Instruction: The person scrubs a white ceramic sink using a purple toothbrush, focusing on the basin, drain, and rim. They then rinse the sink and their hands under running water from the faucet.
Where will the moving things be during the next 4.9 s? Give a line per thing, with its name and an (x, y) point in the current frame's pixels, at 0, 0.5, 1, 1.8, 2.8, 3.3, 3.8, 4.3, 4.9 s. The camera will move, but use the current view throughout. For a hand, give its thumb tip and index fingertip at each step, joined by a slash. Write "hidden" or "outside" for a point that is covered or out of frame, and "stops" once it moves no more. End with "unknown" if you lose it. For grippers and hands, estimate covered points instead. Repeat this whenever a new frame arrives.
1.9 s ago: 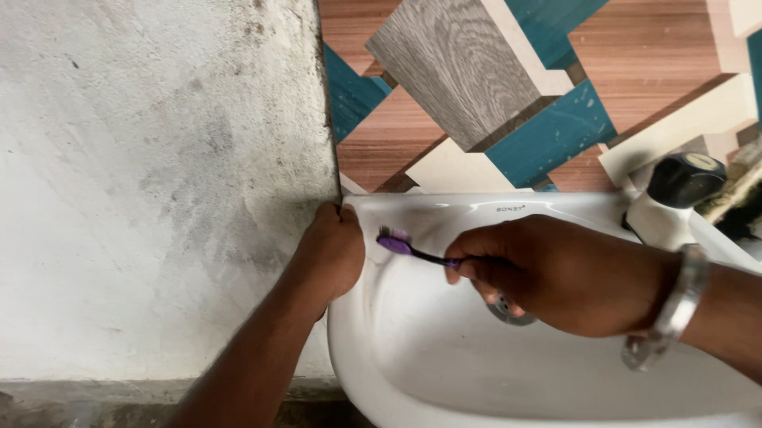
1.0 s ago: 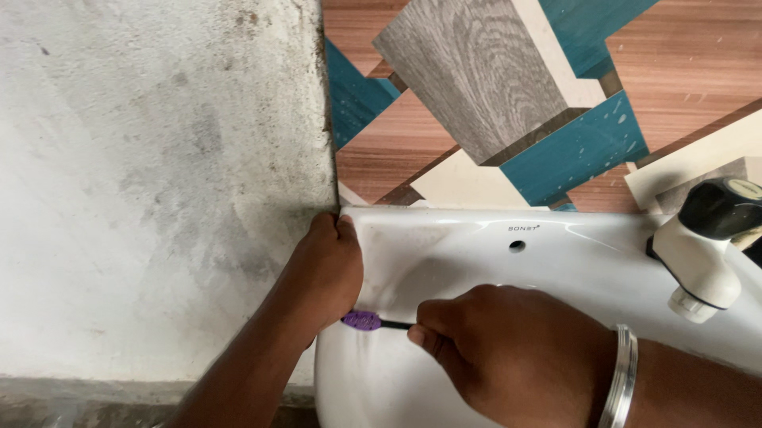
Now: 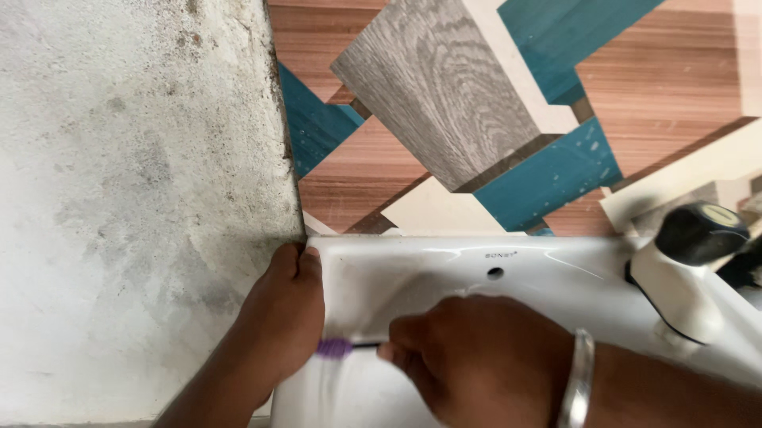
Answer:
purple and black toothbrush: (375, 346) (403, 351) (465, 401) outside (478, 409) (515, 372) (505, 345) (484, 330) (460, 271)
left hand: (309, 251)/(310, 265) (316, 244)/(305, 240) (330, 231)/(306, 209) (335, 241)/(283, 194) (320, 284)/(292, 276) stops
right hand: (396, 361)/(413, 366) (418, 376)/(450, 388) outside outside outside/(463, 411) (573, 416)/(521, 392) (564, 394)/(531, 359) (543, 358)/(510, 331) (494, 261)/(466, 257)

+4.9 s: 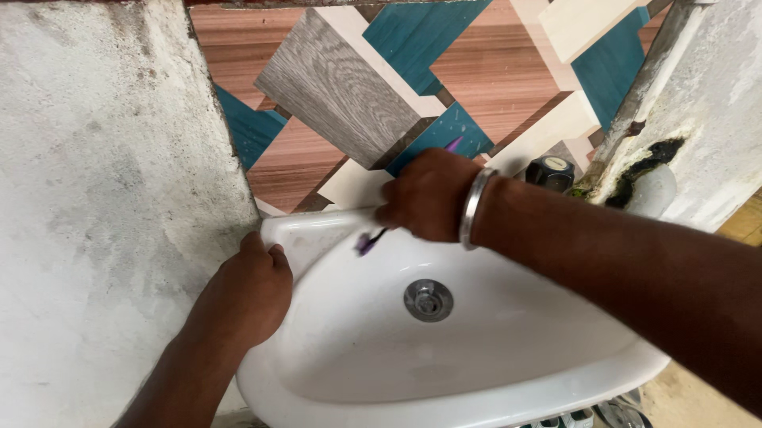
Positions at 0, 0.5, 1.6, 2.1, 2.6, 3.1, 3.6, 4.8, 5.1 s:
purple and black toothbrush: (383, 229) (391, 220) (310, 220) (296, 215) (287, 220) (316, 125) (297, 186) (319, 123) (354, 177)
left hand: (275, 250)/(258, 254) (274, 250)/(257, 252) (274, 255)/(256, 230) (273, 251)/(259, 223) (275, 255)/(263, 228) (273, 250)/(253, 219) stops
right hand: (406, 217)/(388, 219) (422, 219)/(410, 213) (340, 233)/(341, 229) (331, 233)/(328, 226) (323, 229)/(322, 225) (336, 155)/(343, 151) (299, 182)/(311, 169) (354, 132)/(338, 119) (374, 161)/(358, 148)

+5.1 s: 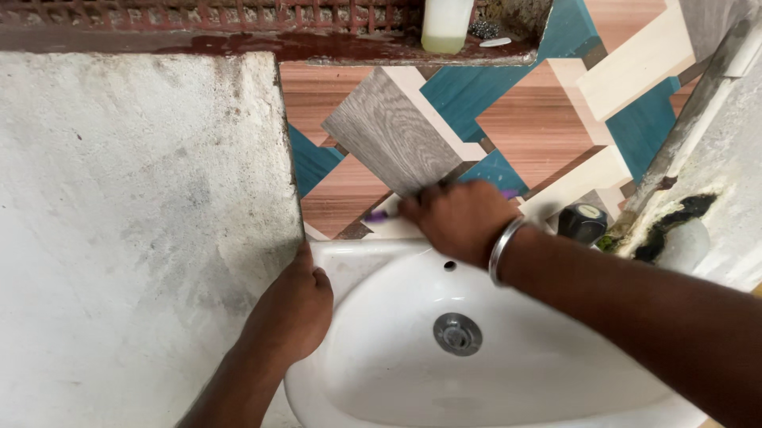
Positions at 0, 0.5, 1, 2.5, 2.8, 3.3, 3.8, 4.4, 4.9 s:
purple and black toothbrush: (399, 213) (429, 96) (404, 193) (456, 158) (449, 183) (497, 196) (504, 170) (496, 234) (357, 241)
right hand: (418, 199)/(404, 187) (450, 132)/(445, 117) (434, 193)/(423, 189) (489, 174)/(486, 165) (473, 173)/(458, 164) (525, 193)/(514, 180) (536, 205)/(514, 197) (539, 244)/(542, 238) (382, 253)/(396, 261)

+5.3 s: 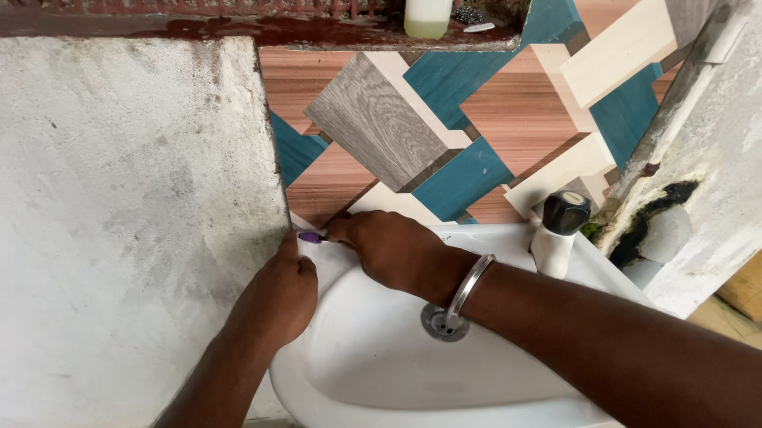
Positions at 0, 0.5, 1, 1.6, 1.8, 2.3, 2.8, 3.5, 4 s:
purple and black toothbrush: (327, 238) (306, 233) (540, 169) (558, 246) (547, 267) (542, 326) (501, 346) (487, 360) (528, 317)
black faucet knob: (567, 212) (567, 212) (574, 220) (570, 238) (555, 234) (552, 217) stops
left hand: (302, 261)/(286, 229) (298, 264)/(286, 236) (305, 260)/(286, 233) (408, 284)/(410, 264) (460, 288)/(461, 286) (504, 267)/(517, 288) (514, 289)/(527, 302) (535, 315)/(548, 333) (526, 320)/(517, 337)
right hand: (353, 235)/(321, 231) (325, 235)/(311, 236) (544, 207)/(550, 185) (558, 257)/(534, 251) (570, 258)/(535, 258) (547, 354)/(543, 303) (508, 352)/(503, 343) (518, 336)/(505, 326) (543, 316)/(518, 304)

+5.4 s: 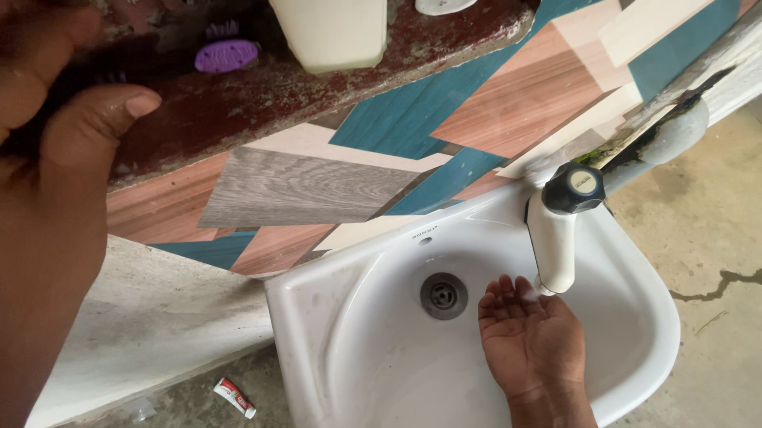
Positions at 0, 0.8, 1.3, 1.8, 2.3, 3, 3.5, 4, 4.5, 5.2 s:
left hand: (116, 108)/(100, 53) (447, 284)/(464, 301) (344, 262)/(383, 260) (331, 257)/(373, 253) (238, 264)/(282, 269) (197, 318)/(200, 244) (326, 290)/(360, 231) (436, 242)/(497, 194) (458, 213)/(466, 204) (460, 186)/(492, 196)
right hand: (539, 294)/(520, 280) (540, 272)/(545, 269) (509, 288)/(501, 278) (536, 286)/(540, 278) (487, 288)/(472, 280) (484, 293)/(474, 305) (551, 307)/(544, 283) (533, 295)/(538, 287) (634, 294)/(617, 279) (544, 303)/(545, 296)

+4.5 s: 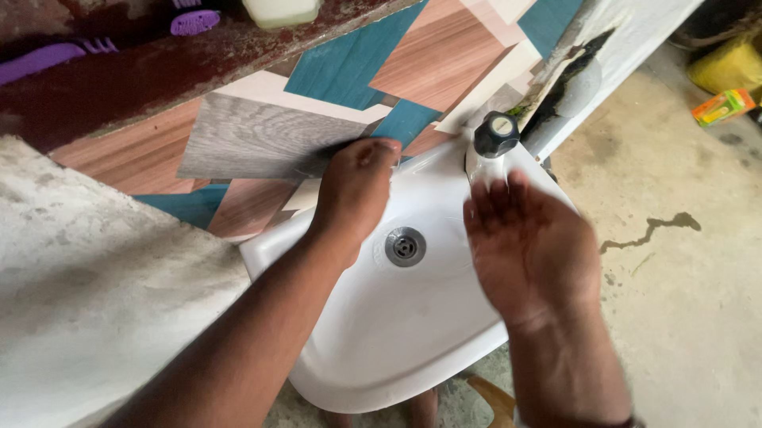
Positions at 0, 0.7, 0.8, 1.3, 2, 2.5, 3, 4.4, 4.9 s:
left hand: (389, 150)/(399, 147) (395, 136)/(424, 142) (394, 139)/(424, 147) (423, 144)/(442, 141) (393, 234)/(410, 236) (285, 306)/(265, 283) (293, 310)/(291, 305) (407, 251)/(414, 272) (411, 235)/(418, 250)
right hand: (529, 193)/(513, 182) (481, 232)/(481, 225) (498, 228)/(498, 229) (613, 164)/(592, 154) (482, 220)/(478, 215) (464, 233)/(457, 231) (364, 300)/(344, 318) (473, 223)/(470, 221) (484, 213)/(477, 206)

